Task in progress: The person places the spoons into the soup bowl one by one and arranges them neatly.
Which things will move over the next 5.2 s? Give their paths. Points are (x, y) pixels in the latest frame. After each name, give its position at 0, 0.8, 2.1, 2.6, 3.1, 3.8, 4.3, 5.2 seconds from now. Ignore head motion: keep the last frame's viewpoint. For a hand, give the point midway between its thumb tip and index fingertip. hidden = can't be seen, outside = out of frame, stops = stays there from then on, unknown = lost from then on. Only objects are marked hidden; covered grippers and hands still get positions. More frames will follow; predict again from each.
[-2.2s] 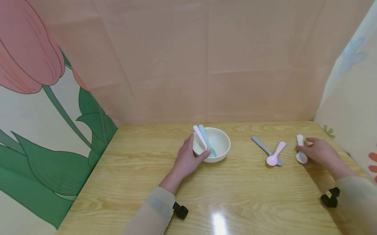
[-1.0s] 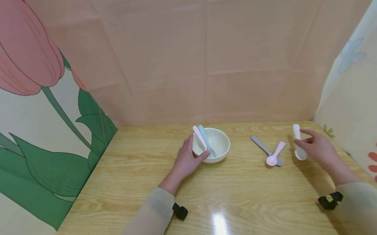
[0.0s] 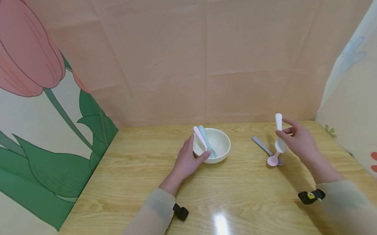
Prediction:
white plastic spoon: (280, 133) (255, 128) (223, 131) (217, 133) (213, 136) (211, 137) (210, 139) (210, 140)
right hand: (286, 125) (261, 119) (229, 123) (222, 125) (218, 129) (216, 132) stops

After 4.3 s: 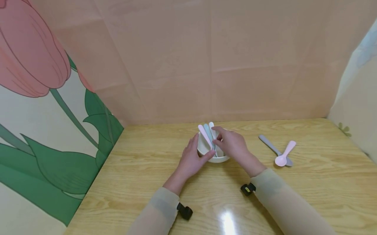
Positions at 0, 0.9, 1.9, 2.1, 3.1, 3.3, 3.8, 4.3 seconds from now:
right hand: (220, 135) (222, 133) (239, 129) (246, 129) (279, 132) (283, 133) (294, 135) (299, 138)

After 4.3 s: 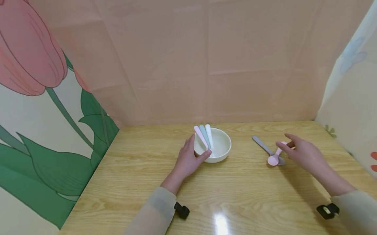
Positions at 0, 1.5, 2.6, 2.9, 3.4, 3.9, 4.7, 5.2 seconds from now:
pink plastic spoon: (277, 153) (277, 154) (280, 154) (281, 153) (281, 149) (277, 144) (260, 136) (246, 134)
right hand: (290, 138) (289, 142) (291, 143) (290, 142) (288, 138) (284, 132) (266, 124) (253, 121)

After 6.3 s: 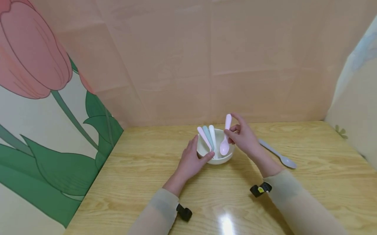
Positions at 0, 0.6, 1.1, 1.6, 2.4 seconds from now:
pink plastic spoon: (226, 134) (221, 137) (219, 139) stops
right hand: (235, 122) (229, 125) (226, 127) stops

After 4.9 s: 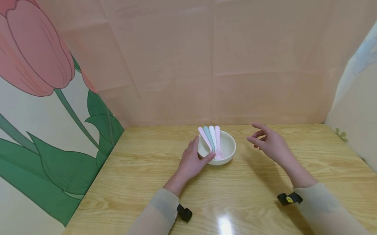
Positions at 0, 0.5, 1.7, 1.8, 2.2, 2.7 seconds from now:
right hand: (257, 131) (265, 131) (279, 142) (280, 143) (281, 145) (281, 147)

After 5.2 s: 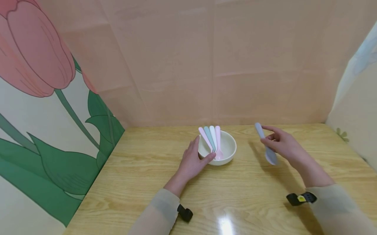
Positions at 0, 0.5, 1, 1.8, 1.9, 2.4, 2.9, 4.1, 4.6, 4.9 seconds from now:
gray plastic spoon: (266, 144) (258, 139) (249, 135) (232, 133) (231, 134) (226, 136) (224, 139) (222, 142) stops
right hand: (268, 132) (262, 127) (255, 121) (241, 120) (240, 121) (235, 123) (232, 128) (231, 130) stops

